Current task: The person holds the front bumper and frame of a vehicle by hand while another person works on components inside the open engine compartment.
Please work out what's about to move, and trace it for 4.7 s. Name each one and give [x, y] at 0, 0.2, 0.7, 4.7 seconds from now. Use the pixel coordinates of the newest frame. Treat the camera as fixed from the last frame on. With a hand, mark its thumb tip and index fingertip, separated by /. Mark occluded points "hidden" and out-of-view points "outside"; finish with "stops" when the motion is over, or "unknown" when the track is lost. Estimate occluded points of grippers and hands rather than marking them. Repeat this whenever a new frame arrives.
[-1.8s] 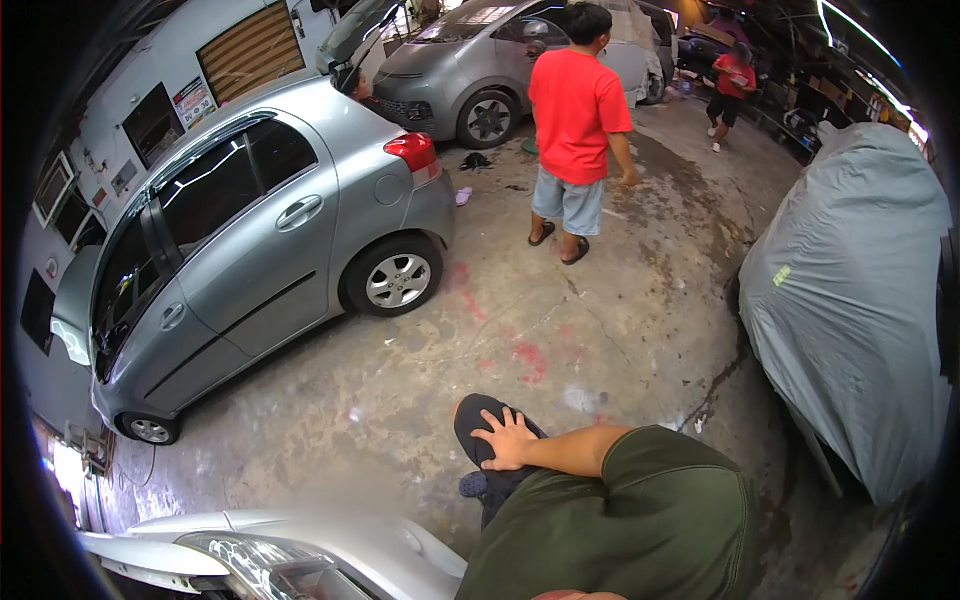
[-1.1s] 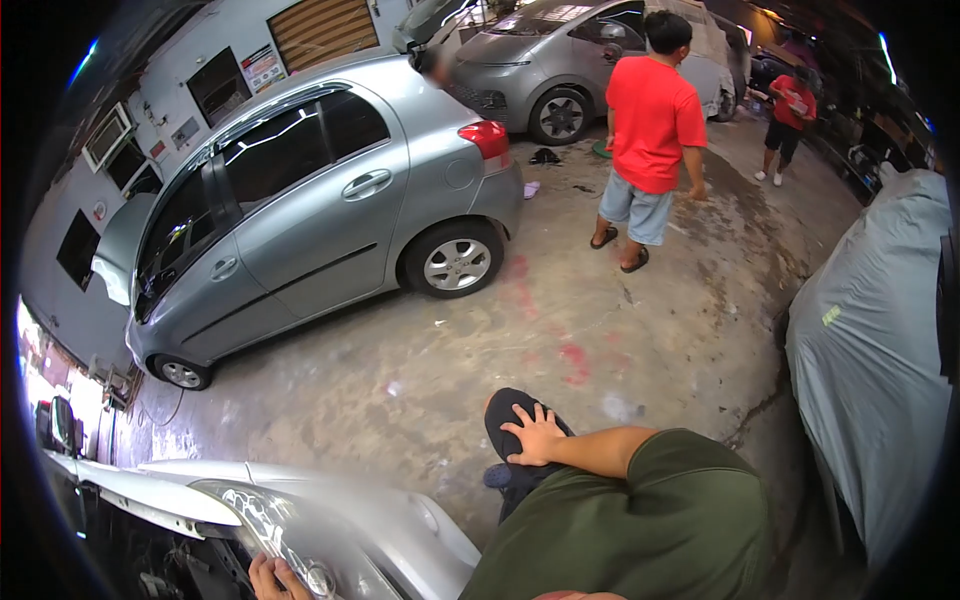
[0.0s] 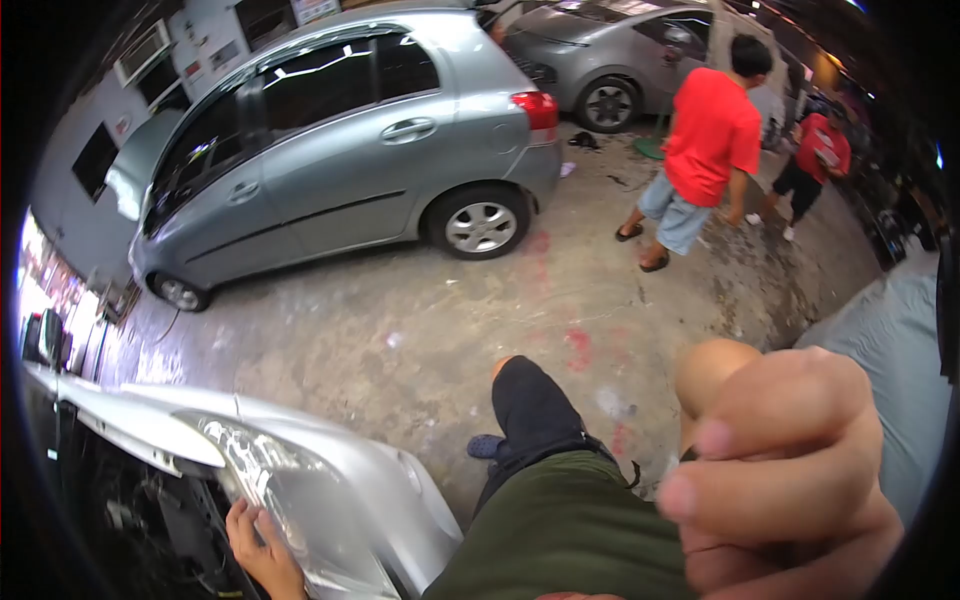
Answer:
right hand: [667, 595]/outside [575, 456]/[571, 430] [531, 382]/[521, 373] [521, 410]/[523, 392]

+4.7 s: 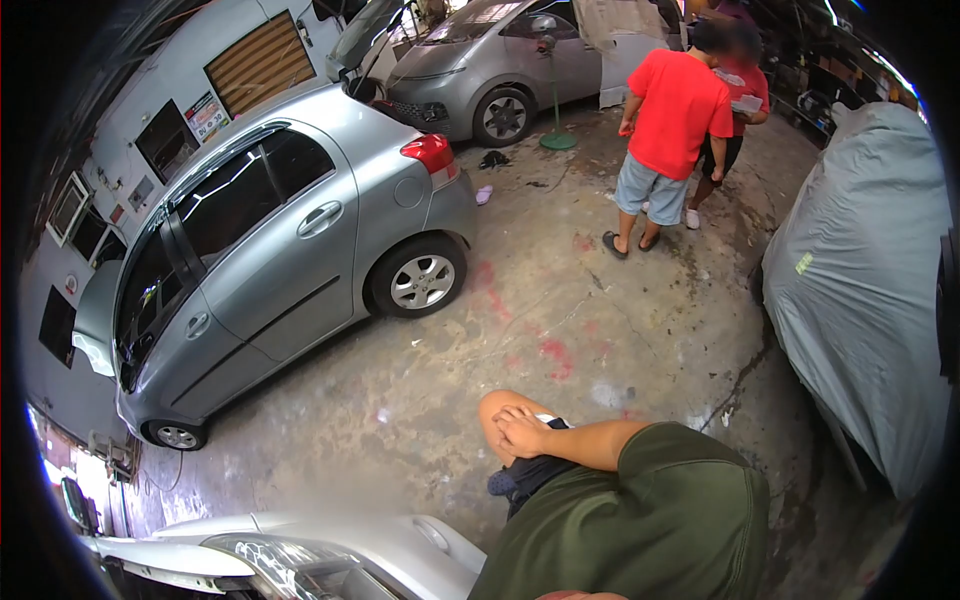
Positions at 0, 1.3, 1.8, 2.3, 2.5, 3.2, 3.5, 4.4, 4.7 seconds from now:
right hand: [501, 443]/[498, 425] [511, 445]/[515, 440] [508, 445]/[511, 440] [506, 445]/[510, 439] [506, 445]/[510, 439] [432, 454]/[427, 446] [588, 588]/outside [584, 574]/outside [579, 579]/outside

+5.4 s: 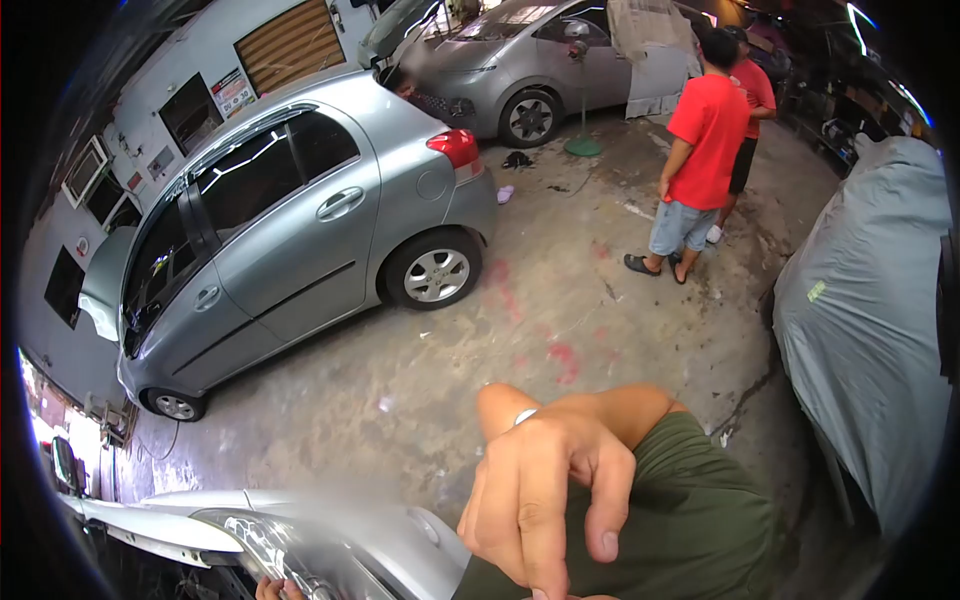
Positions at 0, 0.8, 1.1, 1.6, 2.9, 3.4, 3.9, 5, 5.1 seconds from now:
right hand: [623, 561]/outside [589, 578]/[545, 598] [587, 590]/outside [572, 587]/outside [500, 451]/[504, 453] [492, 453]/[495, 448] [483, 452]/[486, 449] [467, 472]/[480, 471] [466, 471]/[479, 472]

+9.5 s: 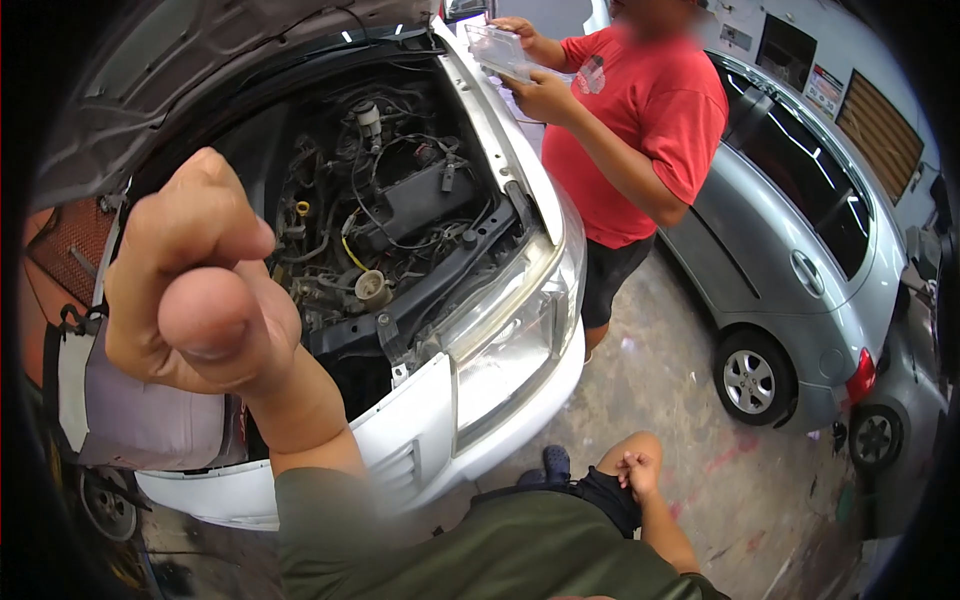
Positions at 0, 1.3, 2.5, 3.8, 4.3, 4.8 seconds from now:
left hand: [209, 336]/[243, 206] [272, 382]/[263, 215] [177, 245]/[153, 227] [305, 555]/[336, 501] [321, 315]/[308, 316] [318, 317]/[301, 330]
right hand: [626, 452]/[623, 460] [623, 459]/[621, 464] [473, 453]/[480, 444] [589, 464]/[606, 447] [594, 459]/[616, 433] [610, 440]/[641, 409]

